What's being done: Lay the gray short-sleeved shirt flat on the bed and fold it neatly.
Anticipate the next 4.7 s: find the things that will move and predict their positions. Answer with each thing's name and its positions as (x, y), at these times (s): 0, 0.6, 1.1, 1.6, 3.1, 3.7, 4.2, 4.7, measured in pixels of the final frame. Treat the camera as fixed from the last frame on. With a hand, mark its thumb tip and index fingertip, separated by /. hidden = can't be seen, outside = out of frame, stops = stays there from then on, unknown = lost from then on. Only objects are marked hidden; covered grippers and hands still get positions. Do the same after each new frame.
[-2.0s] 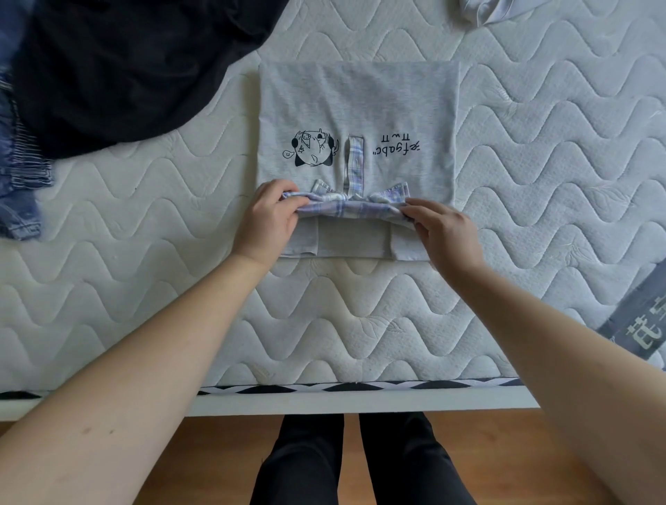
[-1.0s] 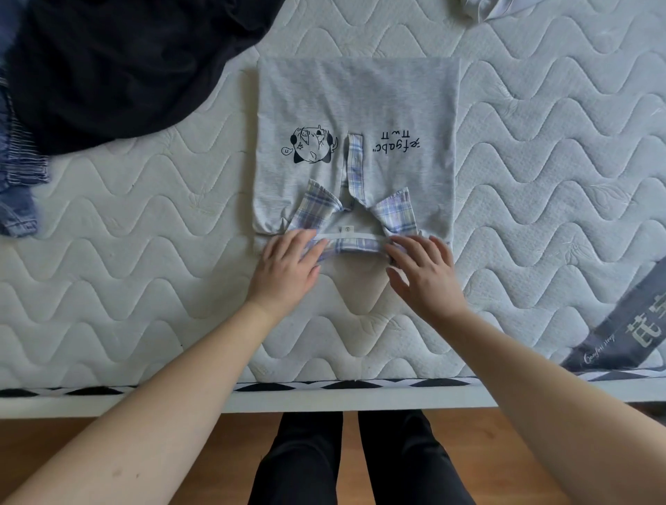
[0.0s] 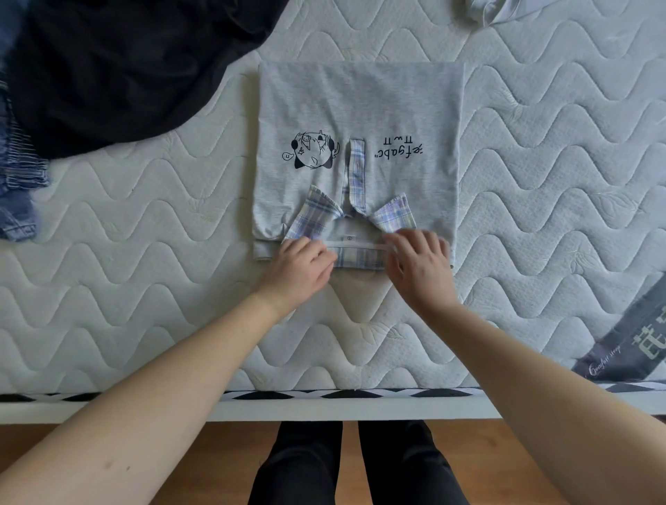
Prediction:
gray polo shirt with plaid collar: (357, 162) (356, 163) (357, 163) (356, 163) (327, 194) (306, 205) (295, 208) (305, 216)
left hand: (325, 263)/(326, 258) (326, 235)/(332, 225) (275, 210)/(257, 188) (263, 216)/(255, 223) (217, 198)/(206, 197) (199, 203)/(213, 217) (284, 314)/(269, 302) (295, 324)/(288, 320)
right hand: (393, 253)/(389, 236) (374, 236)/(368, 217) (440, 232)/(463, 220) (441, 230)/(451, 236) (339, 319)/(351, 328) (279, 332)/(289, 345) (261, 241)/(259, 240) (207, 173)/(190, 156)

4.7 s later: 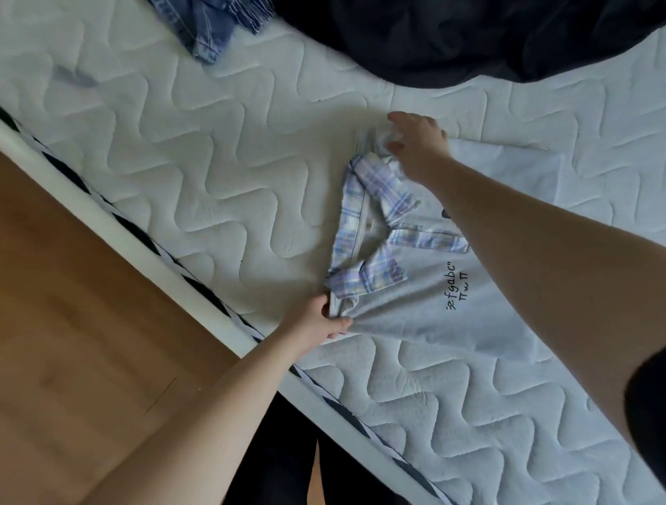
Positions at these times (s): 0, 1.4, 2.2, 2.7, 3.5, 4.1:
gray polo shirt with plaid collar: (442, 247) outside hidden hidden outside outside
left hand: (352, 321)/(345, 311) outside unknown
right hand: (394, 143)/(391, 116) outside unknown

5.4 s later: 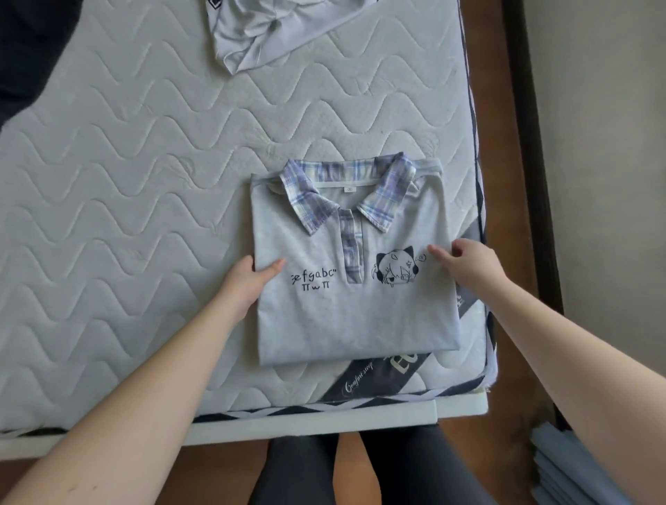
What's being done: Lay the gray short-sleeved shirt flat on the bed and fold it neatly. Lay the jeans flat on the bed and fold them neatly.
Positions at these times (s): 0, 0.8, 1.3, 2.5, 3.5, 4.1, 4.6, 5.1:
gray polo shirt with plaid collar: (354, 262) (354, 272) (346, 279) stops
left hand: (283, 261)/(275, 263) (273, 342)/(254, 339) (338, 325)/(327, 292) outside/(148, 415) unknown
right hand: (428, 243)/(453, 264) (437, 330)/(454, 331) (359, 317)/(364, 286) outside/(487, 415) unknown

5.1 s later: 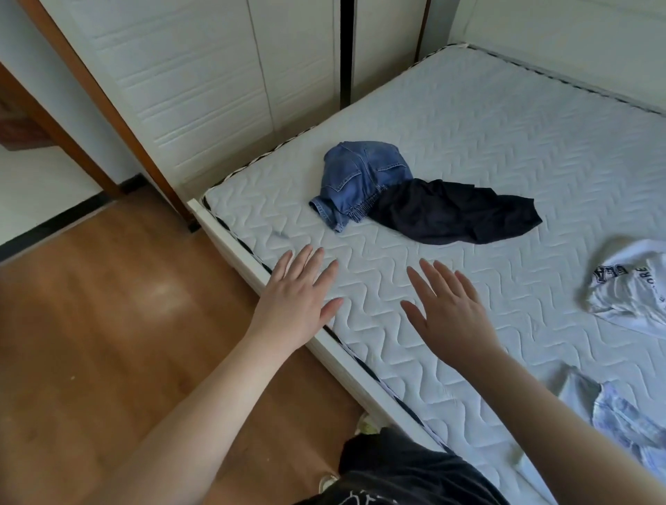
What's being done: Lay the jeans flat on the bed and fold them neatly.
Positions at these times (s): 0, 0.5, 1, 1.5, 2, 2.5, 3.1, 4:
blue jeans: (360, 180) (360, 180) (360, 180) (360, 180) (360, 180) (358, 173) (343, 157) (353, 152)
left hand: (338, 297)/(330, 263) (326, 218)/(321, 200) (320, 179)/(326, 167) (330, 172)/(338, 165) (349, 215)/(362, 206) (351, 193)/(355, 189) (328, 105)/(334, 103) (333, 55)/(340, 68)
right hand: (406, 300)/(416, 273) (377, 216)/(387, 200) (358, 183)/(371, 170) (356, 186)/(370, 176) (360, 222)/(370, 211) (364, 212)/(376, 196) (358, 175)/(358, 171) (396, 202)/(403, 184)

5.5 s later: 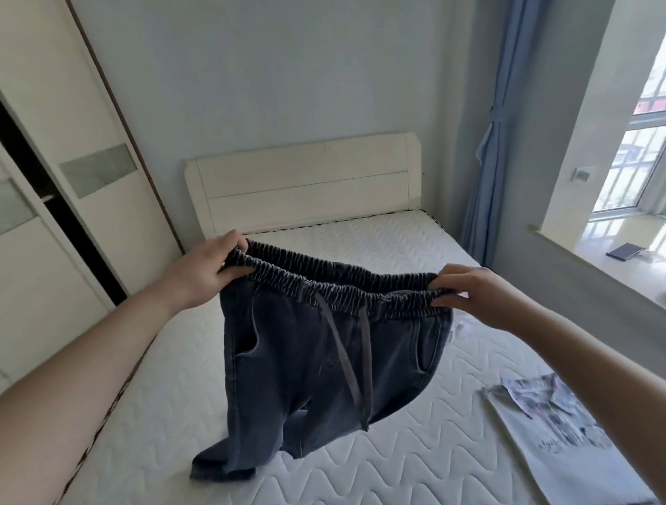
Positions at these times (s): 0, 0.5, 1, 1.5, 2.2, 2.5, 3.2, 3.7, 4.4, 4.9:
blue jeans: (323, 359) (328, 284) (360, 203) (358, 250) (343, 241) (340, 244) (348, 262) (327, 273) (310, 301) (323, 299)
left hand: (250, 267)/(242, 255) (195, 156)/(188, 158) outside (193, 37)/(187, 36) (244, 71)/(236, 70) (279, 78)/(268, 84) (305, 103)/(293, 116) (287, 129)/(281, 147) (270, 216)/(253, 198) (263, 223)/(240, 191)
right hand: (435, 303)/(429, 294) (451, 165)/(450, 169) outside (493, 33)/(483, 35) (398, 72)/(378, 79) (369, 75)/(356, 81) (352, 99)/(325, 75) (358, 179)/(320, 149) (344, 233)/(359, 216) (327, 203)/(342, 169)

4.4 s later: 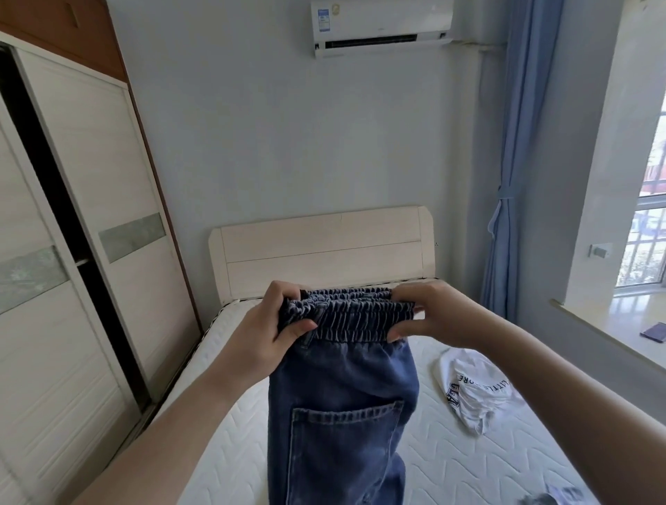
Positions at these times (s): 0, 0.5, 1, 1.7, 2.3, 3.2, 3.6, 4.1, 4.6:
blue jeans: (341, 401) (347, 398) (326, 411) (353, 412) (406, 410) (453, 336) (462, 378) (449, 494) (476, 454)
left hand: (312, 320)/(298, 304) (302, 323)/(283, 293) (327, 332)/(326, 308) (332, 311)/(323, 298) (397, 309)/(389, 296) (340, 284)/(334, 267) (344, 334)/(333, 315) (291, 453)/(284, 416) (313, 460)/(299, 425)
right hand: (383, 337)/(396, 319) (365, 305)/(382, 277) (340, 306)/(358, 264) (382, 340)/(381, 334) (454, 414)/(438, 414) (514, 315)/(503, 295) (529, 333)/(525, 319) (522, 396)/(534, 393) (536, 324)/(544, 329)

